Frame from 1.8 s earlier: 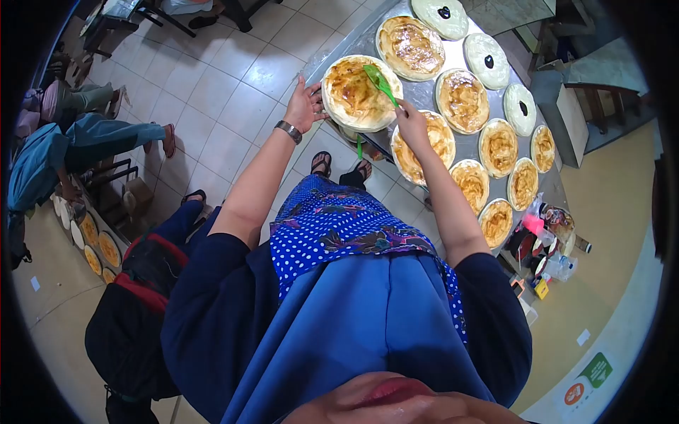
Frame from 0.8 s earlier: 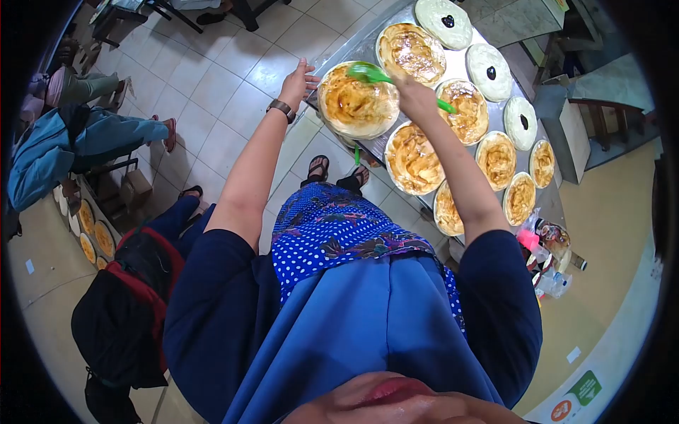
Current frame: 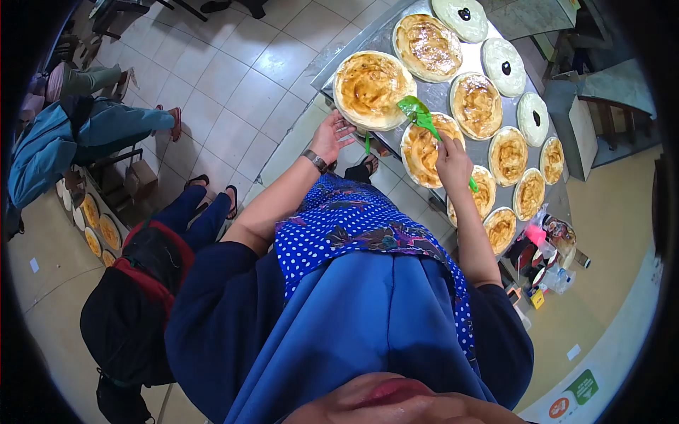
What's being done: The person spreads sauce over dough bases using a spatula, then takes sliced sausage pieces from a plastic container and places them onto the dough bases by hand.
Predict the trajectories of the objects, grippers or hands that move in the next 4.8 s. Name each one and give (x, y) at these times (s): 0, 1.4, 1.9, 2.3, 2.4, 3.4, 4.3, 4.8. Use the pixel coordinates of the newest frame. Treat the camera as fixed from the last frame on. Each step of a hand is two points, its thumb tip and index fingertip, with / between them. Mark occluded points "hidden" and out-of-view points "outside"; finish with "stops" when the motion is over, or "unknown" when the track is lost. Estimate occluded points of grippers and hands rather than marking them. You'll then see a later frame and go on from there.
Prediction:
green spatula: (433, 129) (399, 131) (407, 137) (400, 136) (399, 136) (401, 138) (393, 135) (409, 150)
left hand: (334, 110)/(348, 115) (321, 123)/(329, 125) (338, 126)/(338, 117) (345, 129)/(348, 122) (345, 133)/(348, 124) (345, 128)/(346, 122) (340, 128)/(340, 122) (349, 119)/(351, 113)
right hand: (442, 145)/(442, 133) (415, 147)/(409, 132) (417, 150)/(416, 139) (409, 149)/(408, 138) (408, 150)/(407, 139) (412, 153)/(411, 140) (405, 150)/(403, 139) (419, 164)/(418, 152)

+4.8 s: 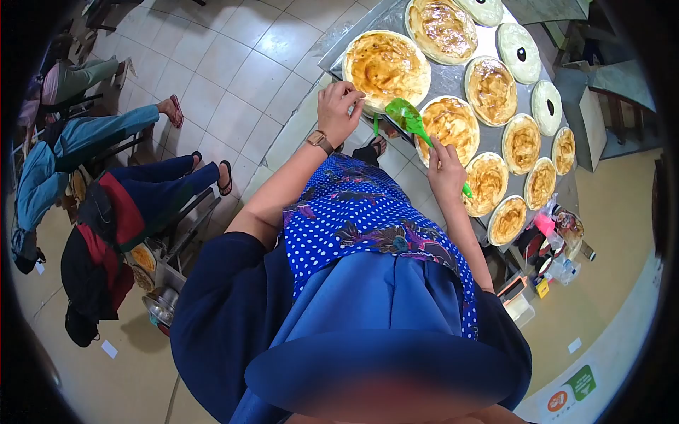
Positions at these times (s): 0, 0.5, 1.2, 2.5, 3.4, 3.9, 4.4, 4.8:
green spatula: (424, 137) (428, 140) (405, 115) (373, 102) (413, 61) (423, 116) (556, 131) (561, 115)
left hand: (361, 102)/(362, 97) (365, 100)/(368, 94) (354, 101)/(352, 94) (302, 112)/(305, 109) (314, 102)/(319, 100) (320, 84)/(322, 82) (334, 72)/(330, 70) (328, 120)/(326, 121)
right hand: (434, 152)/(434, 139) (438, 157)/(438, 144) (420, 132)/(418, 118) (386, 109)/(382, 100) (423, 81)/(418, 63) (427, 139)/(428, 131) (552, 138)/(550, 137) (557, 124)/(555, 121)

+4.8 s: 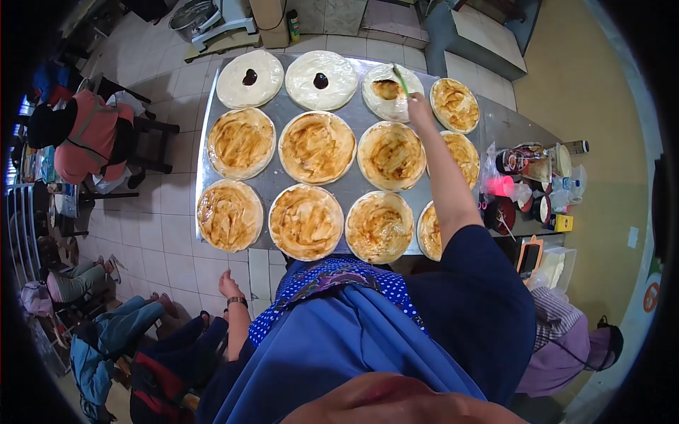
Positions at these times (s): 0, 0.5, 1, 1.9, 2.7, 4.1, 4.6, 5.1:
green spatula: (404, 86) (446, 121) (424, 107) (408, 112) (419, 105) (402, 128) (422, 113) (418, 84)
left hand: (226, 269)/(227, 270) (249, 266)/(248, 268) (240, 257)/(238, 258) (241, 257)/(239, 258) (233, 252)/(233, 252) (300, 133)/(356, 139) (264, 145)/(313, 145) (156, 208)/(176, 183)
right hand: (407, 98)/(406, 96) (450, 138)/(447, 126) (432, 121)/(431, 113) (412, 127)/(413, 123) (412, 129)/(416, 123) (410, 136)/(403, 137) (425, 129)/(427, 128) (419, 92)/(419, 80)

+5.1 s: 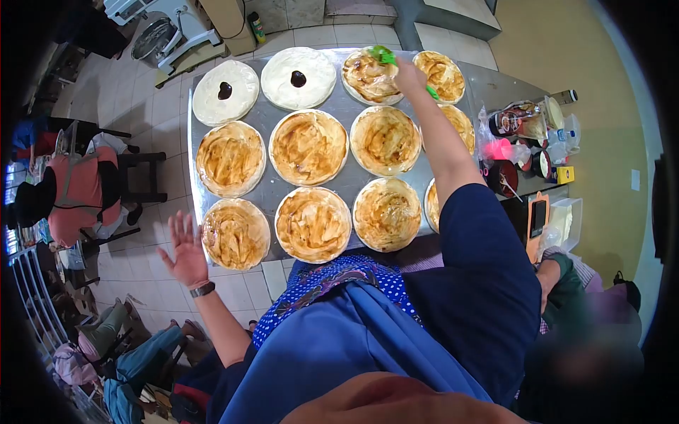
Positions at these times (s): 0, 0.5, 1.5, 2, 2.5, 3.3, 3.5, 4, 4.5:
green spatula: (398, 65) (398, 103) (435, 89) (413, 80) (371, 114) (438, 98) (397, 66) (338, 91) (301, 69)
left hand: (158, 248)/(173, 217) (186, 290)/(192, 283) (244, 280)/(246, 281) (247, 282)/(248, 283) (246, 277)/(246, 277) (249, 283)/(249, 284) (249, 282)/(249, 282) (250, 282)/(251, 283) (246, 296)/(247, 296)
right hand: (400, 72)/(397, 60) (403, 114)/(407, 110) (438, 97)/(430, 85) (419, 90)/(418, 81) (389, 119)/(391, 115) (440, 106)/(437, 98) (409, 72)/(404, 62) (352, 103)/(353, 98) (308, 77)/(309, 72)

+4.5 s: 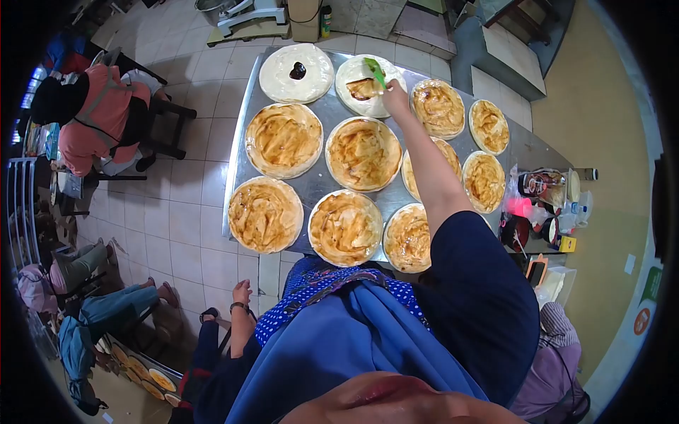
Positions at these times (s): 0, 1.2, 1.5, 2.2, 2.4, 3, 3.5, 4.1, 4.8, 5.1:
green spatula: (381, 79) (383, 86) (373, 83) (386, 92) (401, 77) (360, 113) (382, 74) (403, 100) (413, 85) (398, 122)
right hand: (385, 89)/(387, 85) (392, 103)/(392, 97) (380, 93)/(379, 87) (401, 103)/(391, 91) (405, 91)/(400, 79) (377, 121)/(377, 114) (383, 84)/(384, 79) (416, 110)/(413, 103) (420, 91)/(417, 84) (408, 140)/(405, 132)

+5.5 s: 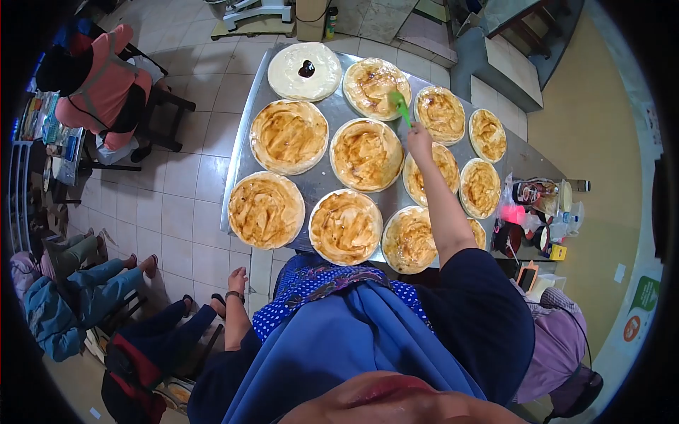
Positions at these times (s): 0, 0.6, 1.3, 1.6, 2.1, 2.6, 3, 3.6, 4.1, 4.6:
green spatula: (405, 114) (395, 102) (309, 83) (290, 84) (308, 75) (304, 98) (328, 78) (319, 78) (306, 64) (342, 64)
left hand: (244, 266)/(244, 267) (244, 273)/(245, 273) (244, 285)/(244, 287) (245, 290)/(245, 291) (245, 290)/(245, 291) (245, 289)/(245, 291) (239, 283)/(239, 282) (240, 285)/(241, 286) (242, 287)/(243, 289) (243, 289)/(244, 291)
right hand: (407, 127)/(408, 121) (399, 117)/(400, 111) (307, 82)/(306, 80) (299, 91)/(299, 85) (321, 80)/(314, 71) (314, 102)/(311, 98) (329, 92)/(327, 88) (325, 89)/(326, 84) (310, 71)/(310, 67) (352, 70)/(347, 63)

